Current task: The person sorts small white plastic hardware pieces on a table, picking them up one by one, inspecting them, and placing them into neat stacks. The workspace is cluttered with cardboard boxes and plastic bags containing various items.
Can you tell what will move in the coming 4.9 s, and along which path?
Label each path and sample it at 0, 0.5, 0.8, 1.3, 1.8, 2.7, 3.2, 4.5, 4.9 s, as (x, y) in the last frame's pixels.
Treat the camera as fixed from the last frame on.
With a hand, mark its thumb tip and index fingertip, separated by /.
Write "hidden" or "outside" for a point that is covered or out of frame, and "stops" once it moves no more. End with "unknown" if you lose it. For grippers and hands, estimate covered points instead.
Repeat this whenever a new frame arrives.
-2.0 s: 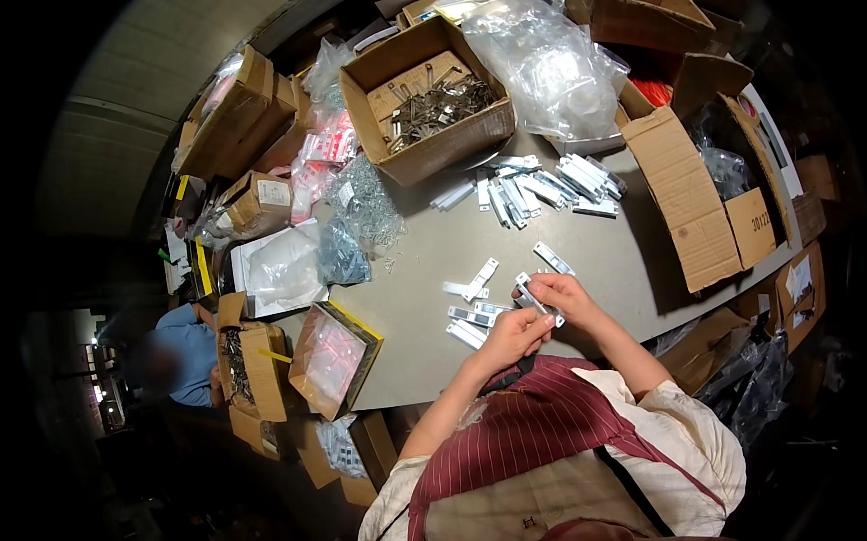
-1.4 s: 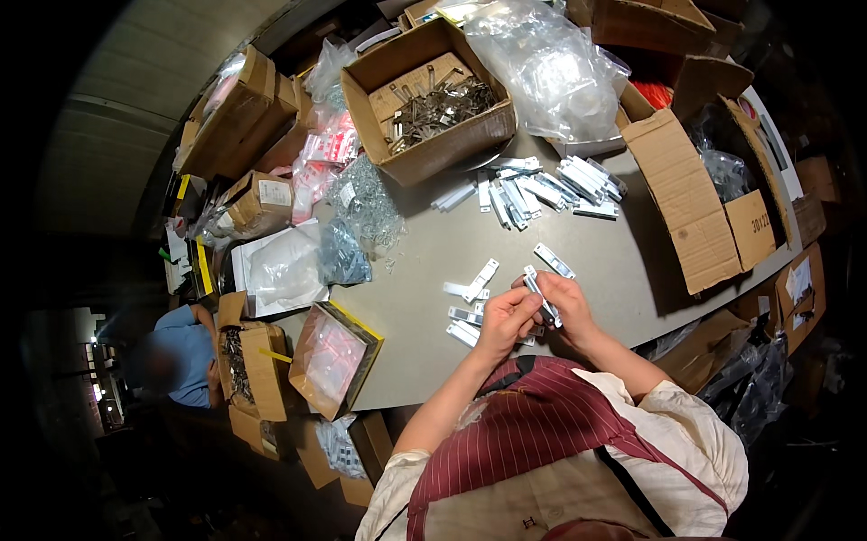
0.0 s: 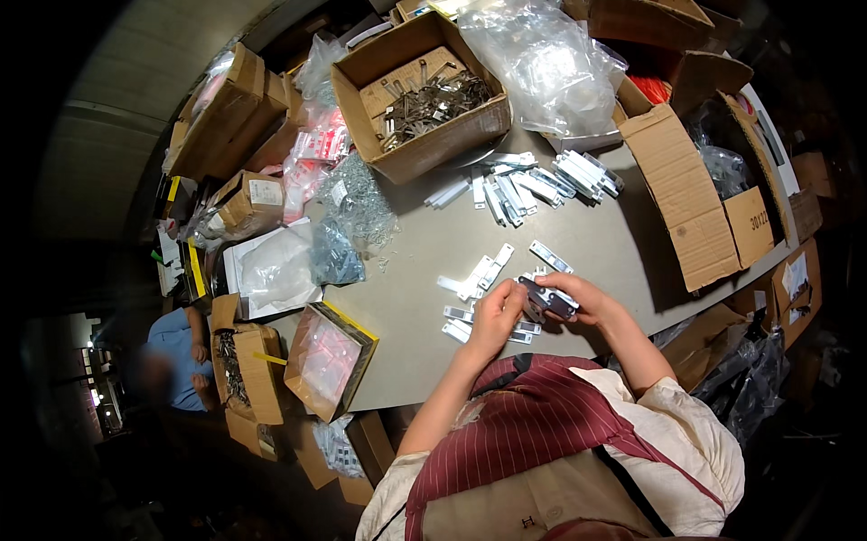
bunch of white magnetic catches: (549, 298) (553, 319) (555, 284) (547, 296) (535, 303) (555, 289) (561, 280) (547, 277) (517, 295)
small metal strike plates: hidden hidden (534, 330) (509, 362) (516, 334) (526, 287) (526, 343) (530, 314) (261, 298)
left hand: (522, 289)/(522, 305) (533, 317)/(511, 317) (521, 329)/(513, 344) (495, 344)/(495, 364) (523, 298)/(540, 308) (534, 301)/(528, 317) (540, 329)/(549, 342) (518, 313)/(515, 330) (255, 301)/(264, 320)
right hand: (541, 276)/(537, 303) (535, 300)/(532, 320) (558, 260)/(543, 291) (552, 270)/(528, 295) (541, 284)/(522, 310) (550, 279)/(537, 275) (568, 253)/(547, 273) (540, 277)/(547, 271) (520, 281)/(531, 280)

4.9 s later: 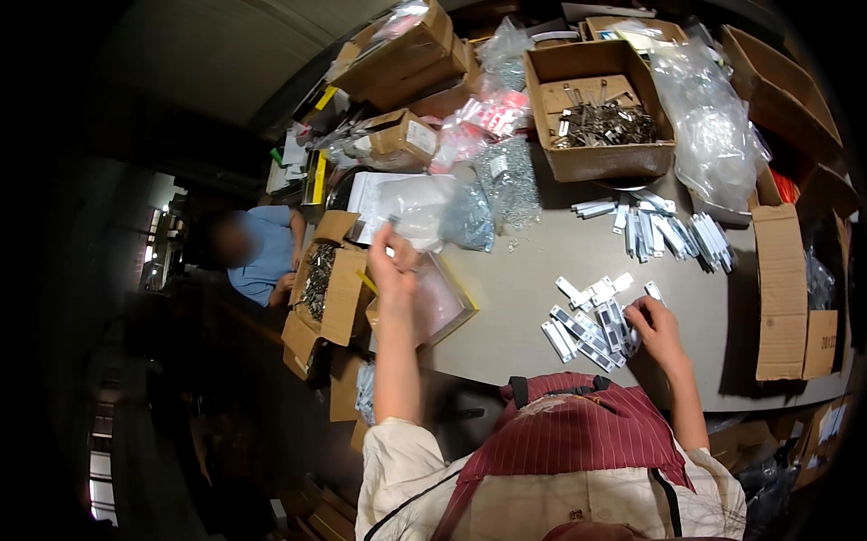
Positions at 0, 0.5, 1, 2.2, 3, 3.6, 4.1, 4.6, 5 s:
bunch of white magnetic catches: (641, 234) (641, 234) (635, 223) (635, 295) (637, 297) (632, 299) (628, 291) (630, 292) (638, 300)
left hand: (386, 225)/(386, 246) (417, 202)/(420, 208) (351, 206)/(354, 199) (620, 298)/(620, 308) (599, 299)/(602, 289) (622, 280)/(614, 286) (615, 276)/(613, 284) (615, 276)/(616, 286) (621, 278)/(622, 289)
right hand: (629, 311)/(636, 314) (659, 270)/(662, 266) (627, 238)/(636, 236) (638, 273)/(625, 283) (644, 278)/(626, 279) (635, 283)/(621, 285) (621, 292)/(624, 289) (625, 294)/(629, 288) (647, 287)/(630, 289)

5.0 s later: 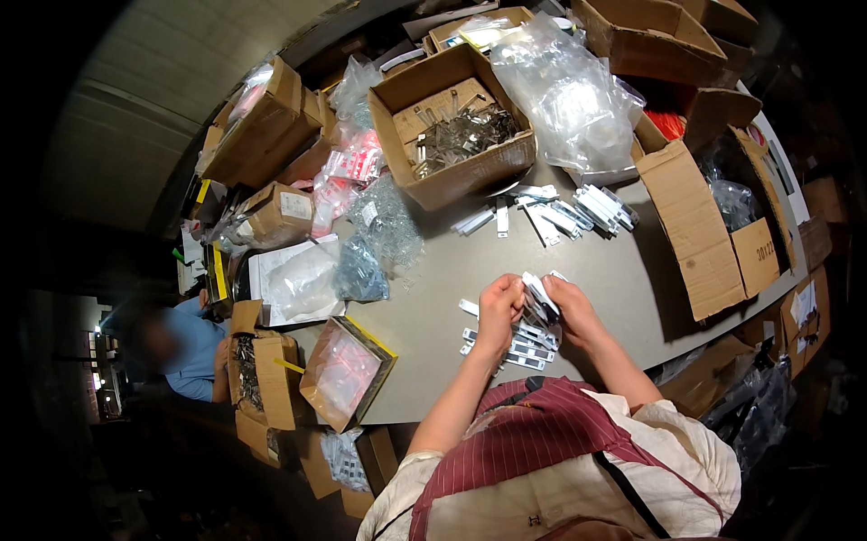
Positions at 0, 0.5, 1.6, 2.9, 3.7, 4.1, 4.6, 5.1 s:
bunch of white magnetic catches: (539, 299) (543, 292) (536, 282) (520, 294) (535, 287) (528, 294) (526, 293) (525, 315)
small metal strike plates: hidden (508, 328) hidden hidden (511, 335) (511, 340) (512, 346) (512, 353)
left hand: (518, 282)/(523, 291) (514, 309)/(522, 313) (546, 311)/(541, 307) (500, 287)/(505, 300) (521, 311)/(529, 320) (536, 312)/(535, 326) (537, 314)/(537, 333) (522, 337)/(523, 359)
right hand: (548, 280)/(532, 287) (557, 269)/(539, 281) (542, 269)/(526, 276) (532, 294)/(517, 293) (534, 273)/(529, 279) (528, 288)/(526, 293) (529, 289)/(531, 293) (515, 302)/(518, 301)

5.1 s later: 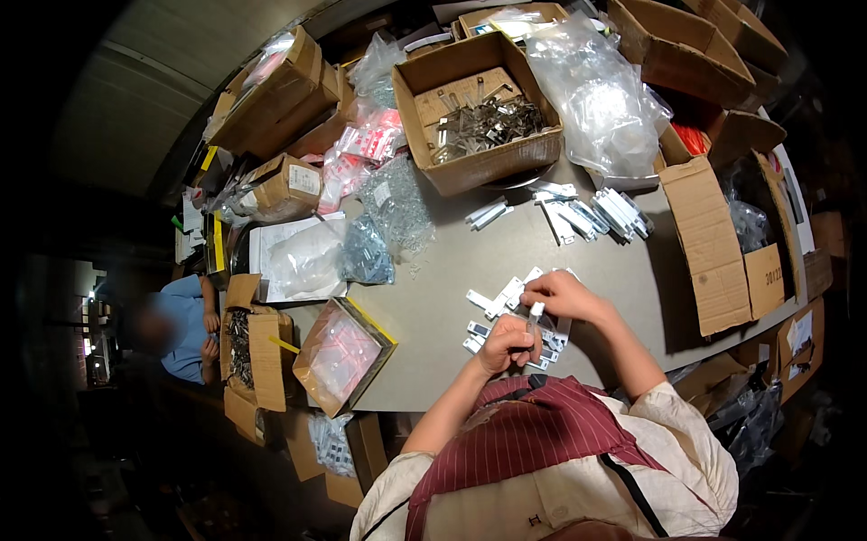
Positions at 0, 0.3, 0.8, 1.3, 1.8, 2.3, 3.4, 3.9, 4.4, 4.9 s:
bunch of white magnetic catches: (488, 212) (488, 212) (514, 257) (538, 296) (534, 296) (547, 300) (528, 293) (553, 290) (555, 296) (545, 293)
small metal strike plates: (520, 350) (535, 341) hidden hidden hidden (541, 357) hidden hidden (522, 303) hidden
left hand: (533, 335)/(530, 357) (537, 354)/(540, 363) (518, 311)/(526, 332) (544, 325)/(541, 326) (546, 325)/(538, 336) (552, 368)/(554, 370) (513, 289)/(522, 303) (529, 290)/(537, 307) (523, 307)/(535, 302) (523, 291)/(532, 306)
right hand: (525, 298)/(528, 297) (492, 252)/(492, 238) (515, 244)/(511, 256) (543, 289)/(535, 295) (540, 290)/(531, 292) (553, 292)/(541, 298) (532, 305)/(535, 285) (556, 296)/(553, 292) (564, 275)/(548, 292) (546, 299)/(548, 285)

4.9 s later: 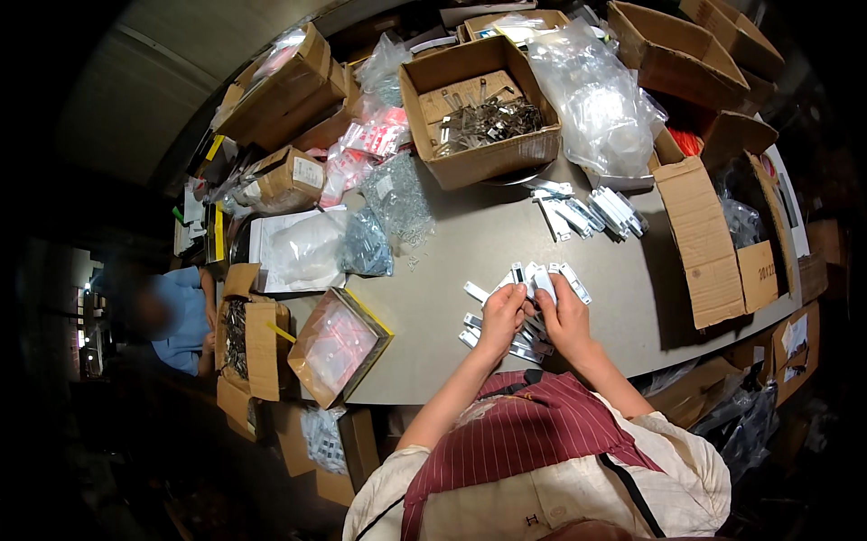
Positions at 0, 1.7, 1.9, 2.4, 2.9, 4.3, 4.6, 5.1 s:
bunch of white magnetic catches: (542, 285) (545, 275) (544, 278) (544, 293) (548, 296) (519, 297) (511, 314) (511, 314)
small metal strike plates: hidden hidden hidden hidden (486, 297) (373, 304) (265, 268) hidden
left hand: (520, 284)/(529, 299) (534, 300)/(531, 298) (535, 304)/(532, 301) (537, 304)/(538, 301) (488, 283)/(496, 290) (358, 282)/(370, 296) (260, 254)/(273, 259) (235, 244)/(296, 239)
right hand: (542, 292)/(545, 278) (548, 269)/(544, 267) (546, 272)/(542, 274) (544, 278)/(538, 287) (551, 276)/(538, 292) (533, 297)/(540, 291) (554, 300)/(558, 294) (580, 333)/(589, 324)

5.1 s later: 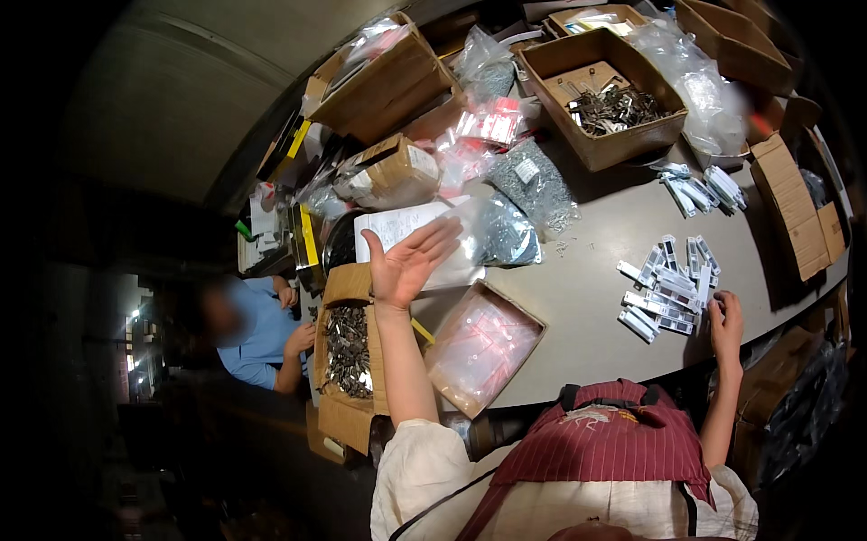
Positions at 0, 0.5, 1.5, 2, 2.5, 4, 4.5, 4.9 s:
white magnetic catch: hidden (682, 197) (682, 191) (713, 228) (731, 264) (719, 249) hidden hidden
small stack of white magnetic catches: hidden hidden hidden (714, 189) (714, 189) (702, 187) (731, 258) (737, 268)
left hand: (364, 229)/(443, 222) (377, 344)/(515, 303) (684, 244)/(690, 245) (695, 220)/(694, 233) (719, 241)/(713, 261) (717, 276)/(721, 280) (699, 243)/(698, 260) (712, 254)/(712, 268)
right hand: (715, 301)/(719, 292) (715, 247)/(714, 243) (667, 215)/(673, 202) (718, 234)/(711, 244) (721, 242)/(717, 259) (692, 213)/(694, 201) (722, 255)/(708, 256) (712, 247)/(702, 271)

